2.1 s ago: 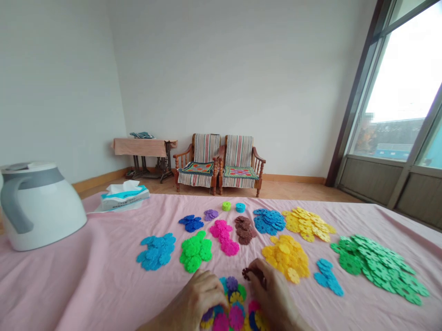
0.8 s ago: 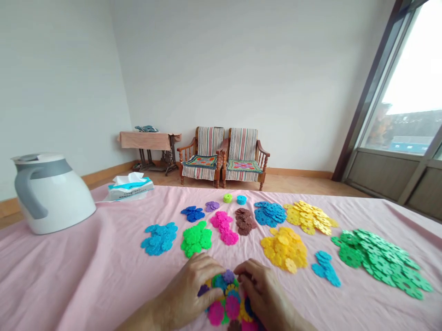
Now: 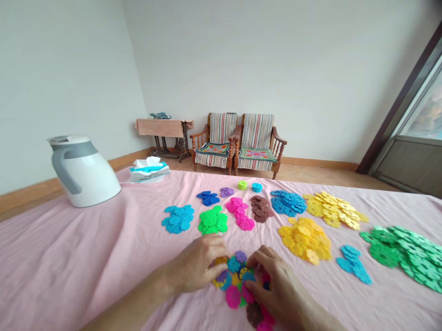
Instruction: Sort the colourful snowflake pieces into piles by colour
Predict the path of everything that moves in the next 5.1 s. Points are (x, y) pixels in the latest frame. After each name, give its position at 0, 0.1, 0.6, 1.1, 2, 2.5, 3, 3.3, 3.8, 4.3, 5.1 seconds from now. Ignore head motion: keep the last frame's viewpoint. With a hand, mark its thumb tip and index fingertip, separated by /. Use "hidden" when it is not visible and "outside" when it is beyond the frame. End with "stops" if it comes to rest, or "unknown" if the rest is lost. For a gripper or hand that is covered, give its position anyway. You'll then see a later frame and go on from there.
yellow snowflake piece: hidden hidden hidden (256, 277) (265, 268) (281, 248) hidden hidden hidden hidden hidden
yellow snowflake piece: (221, 261) (221, 261) (221, 261) (221, 261) (221, 261) (221, 261) (221, 261) (216, 263) (237, 260) (298, 245) hidden
left hand: (230, 265)/(234, 268) (228, 264)/(233, 267) (222, 270)/(231, 266) (222, 268)/(230, 268) (216, 272)/(223, 270) (216, 275)/(226, 267) (216, 273)/(223, 266) (215, 272)/(219, 263) (238, 261)/(234, 261) (224, 239)/(224, 242) (225, 303)/(231, 287)
right hand: (252, 284)/(249, 275) (253, 284)/(251, 278) (254, 291)/(250, 286) (255, 285)/(255, 286) (265, 270)/(266, 273) (280, 244)/(286, 253) (298, 237)/(295, 236) (274, 249)/(272, 250) (251, 268)/(249, 267) (293, 240)/(297, 251) (257, 301)/(253, 288)

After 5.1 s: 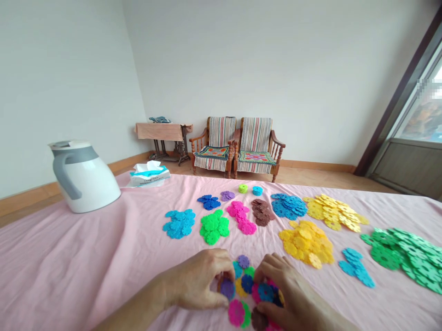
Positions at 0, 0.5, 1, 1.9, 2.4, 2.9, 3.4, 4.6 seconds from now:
pink snowflake piece: (256, 292) (256, 292) (243, 252) hidden hidden hidden hidden hidden
pink snowflake piece: (272, 284) (272, 284) (272, 284) (272, 284) (272, 284) (270, 284) (265, 265) hidden
light blue snowflake piece: (265, 292) (265, 292) (265, 292) (266, 286) (260, 287) (255, 288) (251, 289) (251, 289)
left hand: (229, 309)/(235, 292) (246, 300)/(244, 282) (238, 249)/(237, 254) (277, 310)/(279, 287) (272, 298)/(288, 292) (274, 302)/(279, 285) (266, 271)/(265, 265) (268, 317)/(276, 308)
right hand: (261, 307)/(257, 293) (264, 298)/(252, 279) (269, 257)/(268, 239) (277, 252)/(278, 261) (278, 253)/(279, 263) (278, 253)/(277, 262) (278, 254)/(277, 262) (279, 258)/(277, 263)

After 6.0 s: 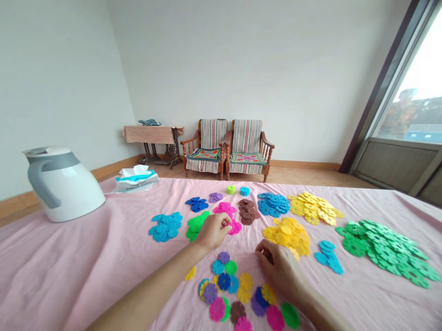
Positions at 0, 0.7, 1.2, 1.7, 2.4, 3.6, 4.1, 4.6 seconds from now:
purple snowflake piece: (224, 258) (225, 259) (226, 258) (229, 243) (214, 196) hidden hidden hidden
purple snowflake piece: hidden hidden hidden (223, 258) (223, 258) (215, 197) hidden hidden
left hand: (229, 227)/(232, 227) (225, 253)/(230, 259) (227, 258)/(230, 258) (228, 242)/(226, 247) (213, 194)/(216, 194) (212, 200)/(214, 199) (217, 215)/(219, 215) (224, 296)/(229, 280)
right hand: (260, 255)/(259, 259) (271, 313)/(254, 295) (255, 279)/(253, 278) (249, 254)/(248, 255) stops

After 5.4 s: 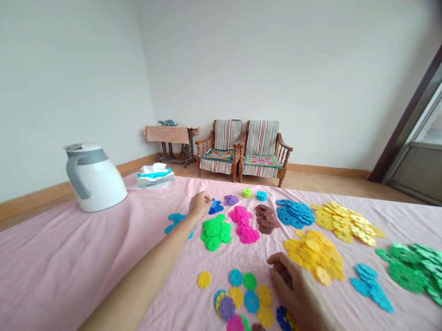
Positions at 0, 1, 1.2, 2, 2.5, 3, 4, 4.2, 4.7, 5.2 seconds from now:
dark blue snowflake piece: (283, 317) (281, 311) (278, 303) (212, 203) hidden hidden hidden hidden hidden hidden
purple snowflake piece: (227, 308) (227, 308) (227, 308) (227, 308) (227, 308) (227, 307) (242, 239) (246, 210) (240, 199) hidden
left hand: (210, 203)/(211, 202) outside/(286, 310) (276, 305)/(283, 305) (209, 208)/(211, 205) (215, 225)/(219, 223) (227, 330)/(240, 319) (226, 240)/(227, 244) (206, 224)/(208, 228) (198, 221)/(202, 226) (198, 220)/(201, 223)
right hand: (270, 271)/(267, 269) (279, 260)/(274, 263) (278, 259)/(274, 261) (276, 264)/(275, 267) (278, 267)/(275, 266) (277, 267)/(274, 267) (244, 238)/(245, 243) (247, 210)/(248, 212) (244, 200)/(244, 200) (252, 281)/(247, 280)

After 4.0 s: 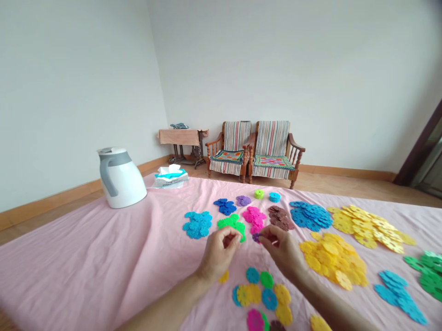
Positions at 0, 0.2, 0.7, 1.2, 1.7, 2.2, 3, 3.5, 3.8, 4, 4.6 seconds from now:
purple snowflake piece: (256, 237) (258, 210) (252, 199) hidden hidden hidden hidden hidden hidden hidden hidden
light blue snowflake piece: (269, 299) (269, 299) (269, 299) (269, 299) (270, 296) (262, 267) (202, 221) hidden hidden hidden hidden
light blue snowflake piece: (252, 275) (252, 275) (252, 275) (252, 275) (252, 275) (252, 275) (252, 275) (257, 272) (250, 265) (240, 248) (194, 218)
left hand: (242, 237)/(242, 241) (222, 221)/(224, 226) (214, 219)/(217, 223) (214, 218)/(217, 220) (203, 210)/(204, 212) (235, 238)/(236, 242) (202, 222)/(204, 220) (231, 240)/(234, 243) (252, 268)/(250, 266) (238, 246)/(237, 249) (198, 214)/(201, 209)
right hand: (259, 236)/(260, 241) (261, 210)/(261, 212) (257, 200)/(257, 200) (269, 277)/(263, 276) (280, 304)/(269, 295) (268, 267)/(264, 263) (259, 276)/(251, 268) (262, 281)/(256, 280) (255, 270)/(253, 264) (255, 263)/(253, 257) (273, 257)/(270, 259)

